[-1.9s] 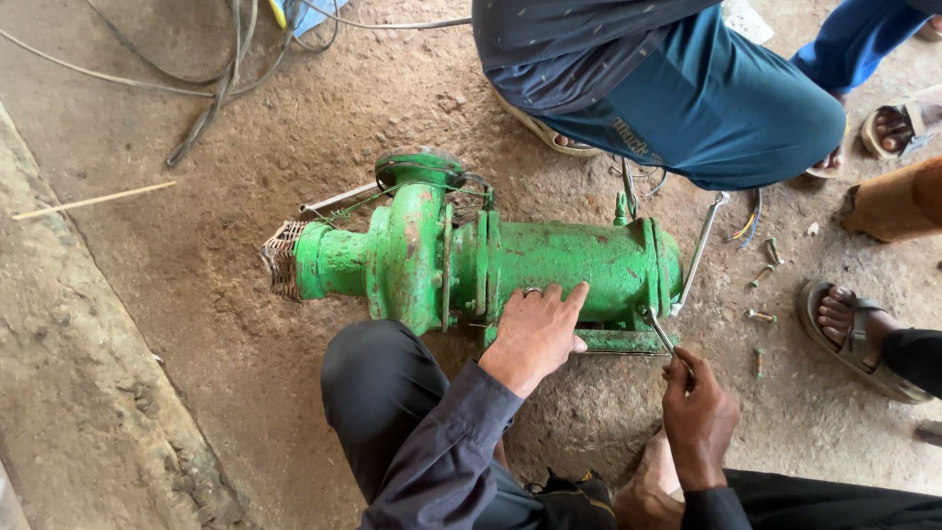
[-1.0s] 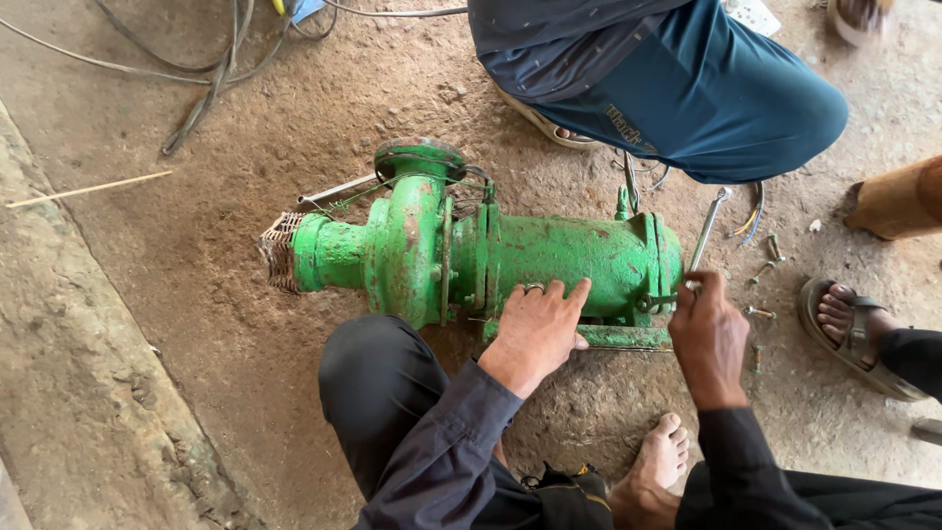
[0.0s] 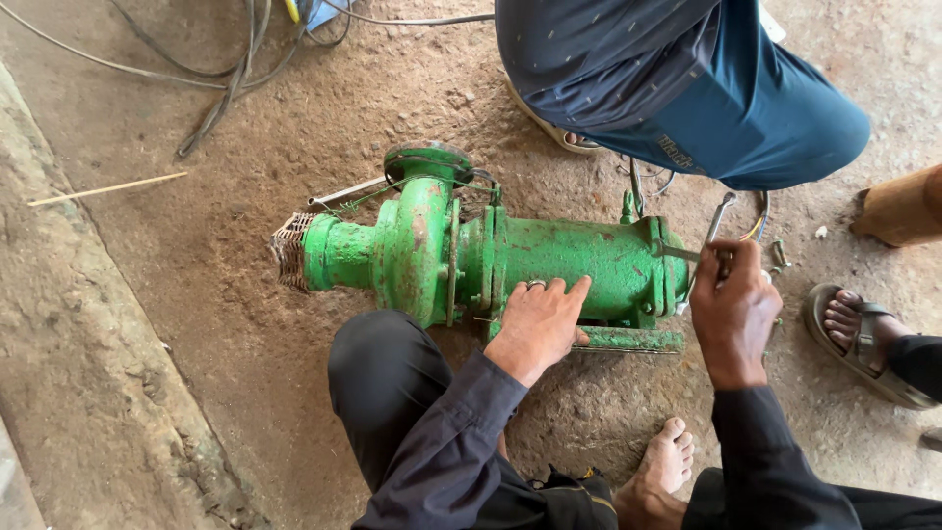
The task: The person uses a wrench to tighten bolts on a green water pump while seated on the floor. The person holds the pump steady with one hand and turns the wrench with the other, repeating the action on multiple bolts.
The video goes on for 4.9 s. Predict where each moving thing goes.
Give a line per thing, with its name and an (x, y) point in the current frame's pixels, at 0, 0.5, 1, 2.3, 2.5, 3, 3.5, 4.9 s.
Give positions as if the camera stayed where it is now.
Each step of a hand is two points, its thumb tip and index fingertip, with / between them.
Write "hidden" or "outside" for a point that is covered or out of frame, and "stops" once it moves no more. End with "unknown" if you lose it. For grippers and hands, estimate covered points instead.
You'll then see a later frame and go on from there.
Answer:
short steel combination wrench: (689, 255) (670, 340) (668, 337) (693, 251) (687, 325) (675, 339) (670, 337) (676, 281)
right hand: (710, 253)/(719, 255) (677, 360)/(691, 362) (668, 358)/(681, 360) (721, 253)/(730, 240) (697, 333)/(701, 329) (682, 363)/(691, 353) (675, 356)/(683, 347) (685, 250)/(694, 244)

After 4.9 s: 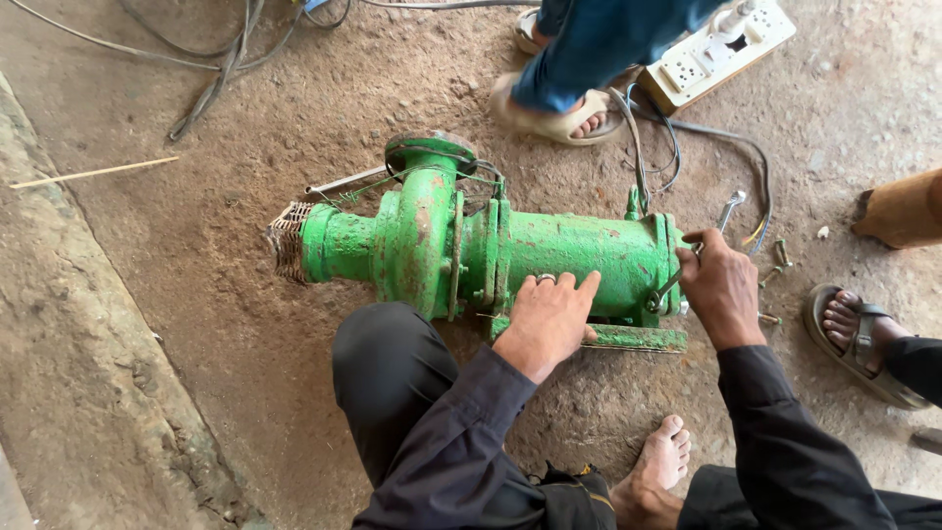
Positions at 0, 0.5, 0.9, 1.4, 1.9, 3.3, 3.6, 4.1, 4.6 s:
short steel combination wrench: (673, 280) (700, 248) (705, 320) (670, 337) (656, 337) (707, 258) (683, 339) (672, 344) (660, 338)
right hand: (682, 249)/(690, 243) (720, 287)/(721, 268) (722, 316)/(733, 313) (678, 356)/(686, 349) (651, 358)/(661, 356) (732, 248)/(733, 245) (703, 361)/(705, 351) (679, 365)/(683, 358) (666, 363)/(671, 361)

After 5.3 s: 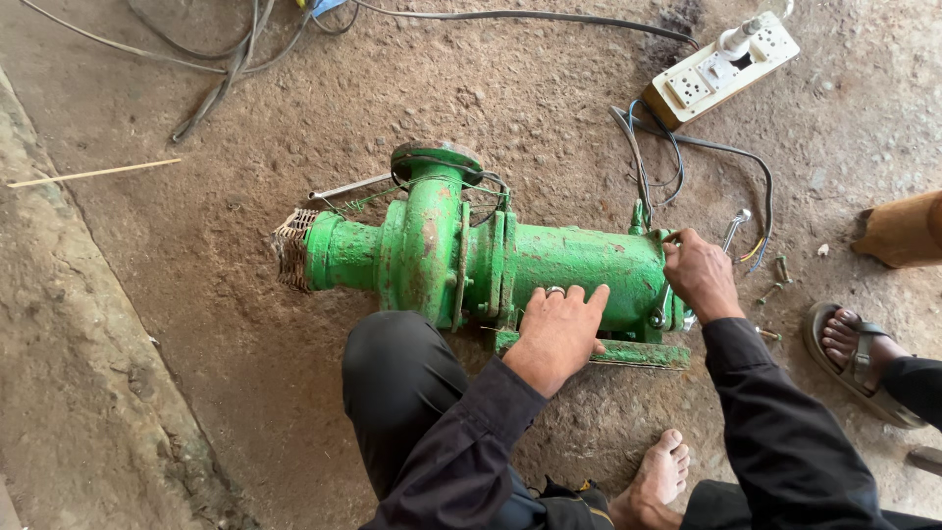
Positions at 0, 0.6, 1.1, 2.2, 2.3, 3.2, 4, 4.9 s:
short steel combination wrench: (667, 287) (687, 241) (677, 354) (659, 357) (657, 355) (664, 294) (651, 279) (656, 286)
right hand: (669, 242)/(677, 245) (712, 217)/(715, 212) (687, 379)/(695, 378) (656, 385)/(670, 388) (655, 385)/(668, 387) (677, 250)/(676, 245) (652, 238)/(654, 240) (655, 242)/(663, 252)

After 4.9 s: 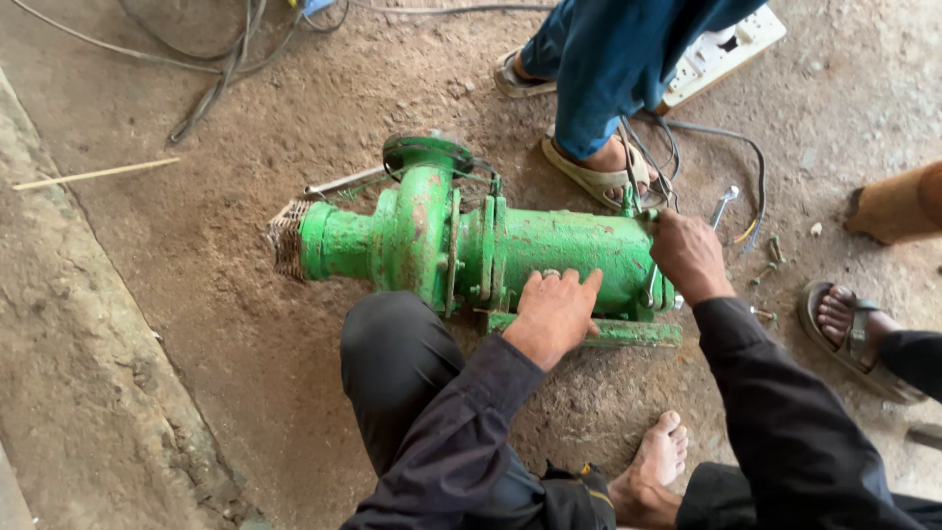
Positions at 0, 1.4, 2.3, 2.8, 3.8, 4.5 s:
short steel combination wrench: (653, 268) (658, 273) (645, 271) (636, 278) (668, 334) (710, 252)
long steel ring wrench: (711, 231) (711, 231) (711, 231) (695, 274) (675, 326) (724, 253)
left hand: (592, 329)/(594, 271) (654, 346)/(635, 311) (627, 336)/(629, 307) (624, 340)/(633, 309) (622, 340)/(631, 305) (620, 338)/(626, 301)
right hand: (651, 224)/(660, 235) (670, 232)/(676, 245) (645, 232)/(656, 237) (631, 253)/(644, 254) (660, 349)/(677, 354) (677, 294)/(675, 290)

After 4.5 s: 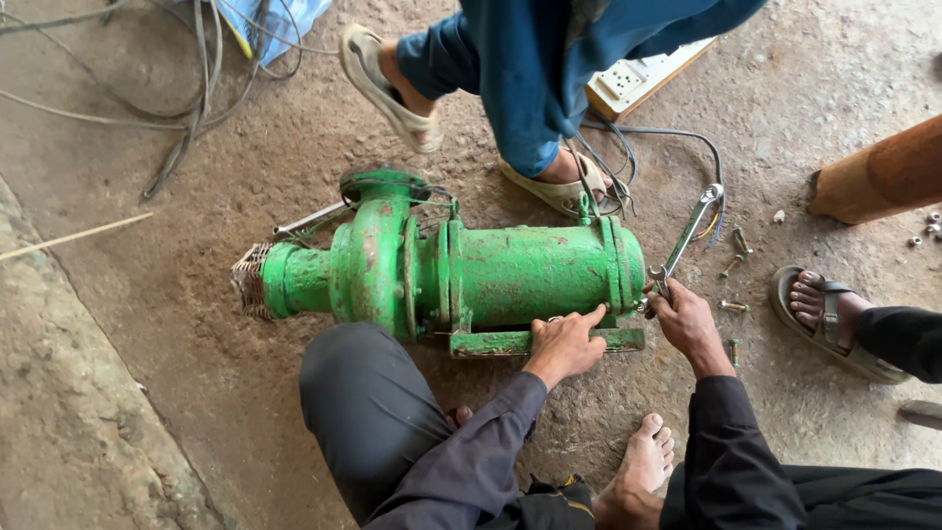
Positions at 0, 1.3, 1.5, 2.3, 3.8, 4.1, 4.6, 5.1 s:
short steel combination wrench: (680, 247) (723, 283) (698, 317) (632, 334) (613, 259) (648, 327) (634, 335) (632, 330)
long steel ring wrench: (679, 250) (647, 245) stops
left hand: (596, 343)/(600, 305) (597, 346)/(602, 307) (592, 334)/(597, 304) (533, 267)/(542, 224) (547, 264)/(550, 230) (548, 264)/(552, 232) (556, 263)/(561, 231) (558, 262)/(561, 232)
right hand: (652, 293)/(651, 289) (709, 275)/(694, 272) (703, 309)/(697, 310) (640, 347)/(647, 338) (623, 225)/(630, 225) (664, 342)/(662, 332) (649, 356)/(652, 342) (643, 352)/(649, 339)

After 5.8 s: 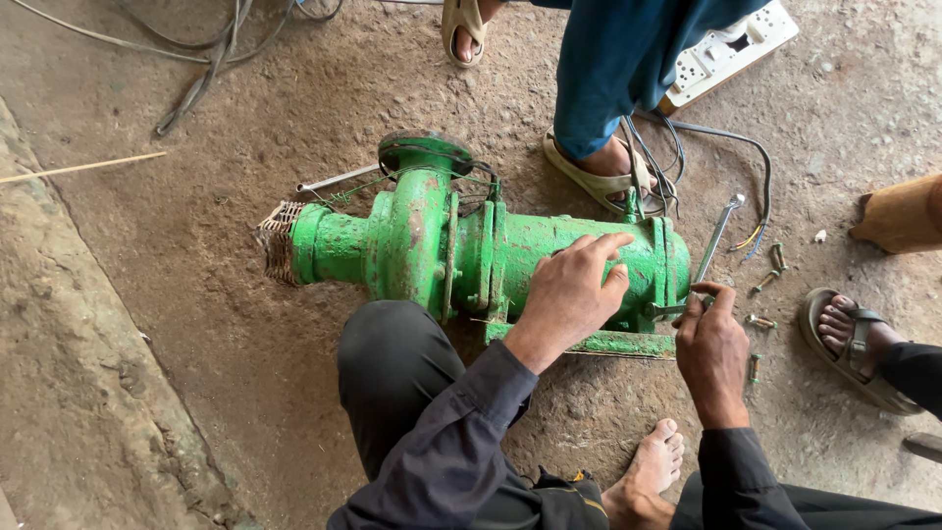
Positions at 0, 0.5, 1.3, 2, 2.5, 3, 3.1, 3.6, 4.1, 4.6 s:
short steel combination wrench: (677, 309) (671, 292) (665, 279) hidden hidden (688, 281) (696, 306) (680, 352) (662, 356) (678, 326)
right hand: (694, 297)/(701, 291) (686, 269)/(691, 264) (663, 246)/(679, 248) (632, 270)/(636, 266) (618, 276)/(627, 272) (713, 262)/(728, 257) (717, 299)/(738, 295) (689, 362)/(703, 370) (662, 376)/(673, 368) (690, 328)/(697, 323)

